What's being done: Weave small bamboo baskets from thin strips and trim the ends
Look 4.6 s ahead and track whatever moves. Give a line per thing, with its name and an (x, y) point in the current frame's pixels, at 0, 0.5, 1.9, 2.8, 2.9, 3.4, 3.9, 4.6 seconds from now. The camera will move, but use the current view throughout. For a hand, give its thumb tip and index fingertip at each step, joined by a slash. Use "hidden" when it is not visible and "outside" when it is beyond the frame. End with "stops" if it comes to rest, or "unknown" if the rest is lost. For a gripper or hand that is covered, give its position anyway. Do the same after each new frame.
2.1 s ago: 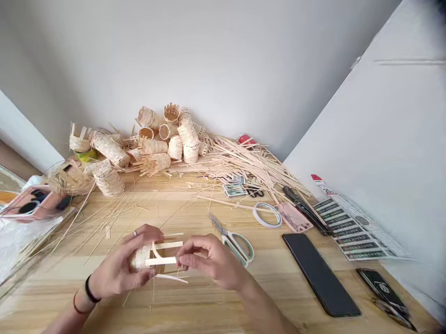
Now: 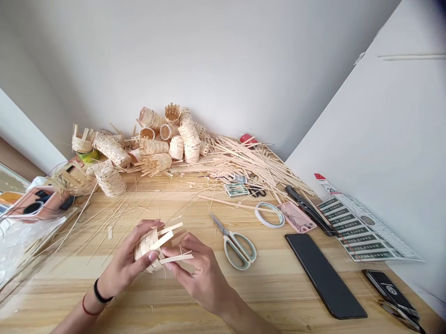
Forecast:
small half-woven bamboo basket: (151, 250) (153, 251) (144, 241) (177, 233) (177, 236) (176, 243) (179, 250) (179, 247)
left hand: (154, 249)/(159, 226) (153, 248)/(160, 231) (130, 226)/(144, 216) (166, 244)/(165, 217) (165, 243)/(165, 221) (162, 244)/(167, 231) (166, 243)/(170, 241) (168, 248)/(169, 248)
right hand: (167, 260)/(156, 252) (168, 259)/(156, 252) (190, 240)/(197, 215) (168, 256)/(186, 217) (169, 257)/(183, 217) (163, 268)/(178, 221) (167, 268)/(180, 230) (169, 260)/(180, 226)

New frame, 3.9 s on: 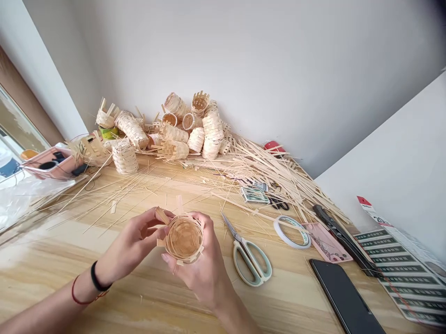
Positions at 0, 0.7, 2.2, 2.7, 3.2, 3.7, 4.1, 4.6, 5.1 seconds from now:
small half-woven bamboo basket: (184, 238) (184, 235) (179, 237) (178, 238) (178, 239) (189, 232) (185, 233) (178, 232) (181, 254)
left hand: (172, 225)/(175, 226) (172, 233)/(172, 234) (172, 227)/(171, 220) (174, 225)/(170, 227) (171, 224)/(168, 229) (177, 266)/(185, 212) (182, 269)/(185, 211) (175, 256)/(179, 209) (171, 272)/(192, 231)
right hand: (166, 256)/(188, 217) (169, 247)/(188, 214) (164, 256)/(179, 218) (163, 257)/(180, 218) (162, 257)/(179, 219) (176, 242)/(194, 206) (173, 248)/(189, 206) (214, 236)/(191, 205) (205, 228)/(195, 230)

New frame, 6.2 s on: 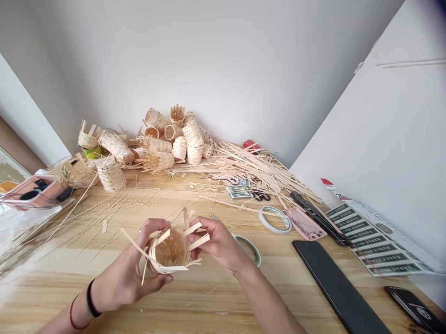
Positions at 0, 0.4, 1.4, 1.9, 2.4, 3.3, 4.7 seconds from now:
small half-woven bamboo basket: (169, 250) (164, 245) (165, 252) (165, 251) (163, 258) (170, 271) (166, 277)
left hand: (167, 274)/(168, 227) (161, 255)/(166, 225) (169, 266)/(178, 236) (170, 266)/(179, 236) (169, 269)/(179, 237) (165, 286)/(178, 245) (152, 288)/(173, 254)
right hand: (184, 239)/(190, 239) (187, 232)/(195, 233) (188, 225)/(189, 224) (188, 231)/(190, 224) (197, 214)/(190, 225) (183, 250)/(179, 243) (189, 228)/(185, 232)

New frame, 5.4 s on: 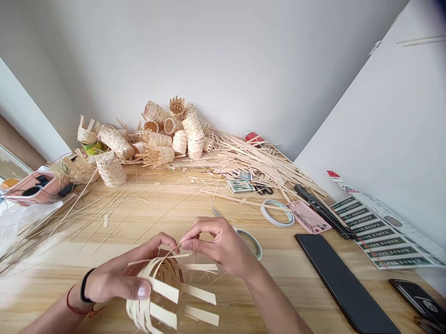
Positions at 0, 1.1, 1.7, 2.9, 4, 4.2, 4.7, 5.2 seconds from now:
small half-woven bamboo basket: (157, 293) (165, 265) (166, 257) (168, 263) (158, 251) (160, 252) (162, 253) (159, 257)
left hand: (146, 297)/(180, 256) (166, 273)/(181, 234) (171, 268)/(183, 231) (155, 269)/(173, 238) (144, 241)/(163, 219) (147, 245)/(165, 223) (150, 255)/(165, 228) (143, 260)/(161, 229)
right hand: (179, 244)/(178, 245) (192, 230)/(187, 235) (195, 222)/(187, 232) (184, 236)/(182, 232) (187, 236)/(193, 226) (185, 231)/(185, 232) (188, 237)/(174, 223) (184, 240)/(167, 225)

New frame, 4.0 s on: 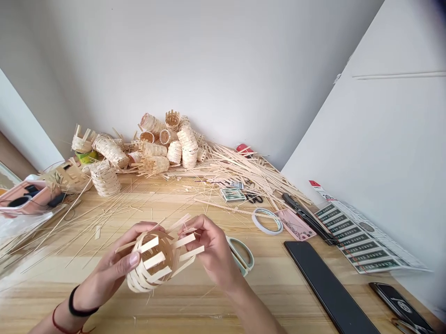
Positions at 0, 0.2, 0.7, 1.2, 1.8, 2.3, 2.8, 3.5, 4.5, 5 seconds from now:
small half-woven bamboo basket: (153, 262) (154, 262) (156, 263) (154, 267) (155, 270) (155, 274) (155, 273) (143, 249) (160, 232) (159, 236)
left hand: (139, 251)/(158, 229) (142, 255)/(159, 233) (144, 266)/(160, 238) (138, 271)/(156, 239) (138, 271)/(158, 244) (139, 282)/(160, 248) (141, 270)/(159, 245) (127, 228)/(149, 218) (156, 260)/(148, 208) (153, 252)/(152, 219)
right hand: (181, 245)/(187, 235) (179, 241)/(179, 241) (182, 246)/(169, 233) (178, 249)/(162, 234) (173, 256)/(162, 239) (188, 262)/(169, 252) (177, 263)/(167, 248) (161, 263)/(161, 228) (170, 251)/(174, 215) (171, 252)/(171, 218)

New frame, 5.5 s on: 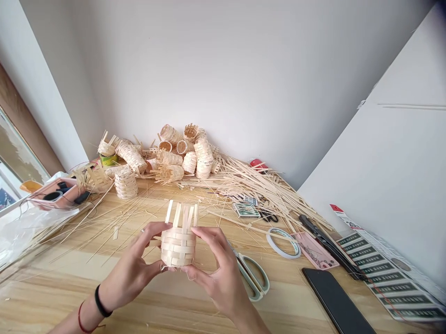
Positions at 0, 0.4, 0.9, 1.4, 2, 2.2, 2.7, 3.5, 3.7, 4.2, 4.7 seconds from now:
small half-woven bamboo basket: (178, 245) (180, 239) (178, 247) (178, 250) (171, 242) (170, 245) (170, 253) (169, 253) (168, 253) (173, 263) (173, 269)
left hand: (170, 257)/(170, 227) (174, 253)/(173, 224) (162, 253)/(164, 228) (166, 270)/(161, 233) (165, 261)/(152, 233) (166, 263)/(158, 223) (170, 278)/(168, 226) (166, 276)/(170, 228) (168, 275)/(171, 229) (159, 282)/(186, 237) (160, 285)/(190, 240)
right hand: (187, 263)/(191, 229) (187, 257)/(196, 223) (190, 259)/(202, 231) (194, 257)/(194, 245) (194, 274)/(196, 233) (184, 277)/(192, 233) (179, 273)/(185, 241) (189, 259)/(186, 250) (191, 259)/(188, 248) (187, 254)/(192, 260) (185, 254)/(189, 263)

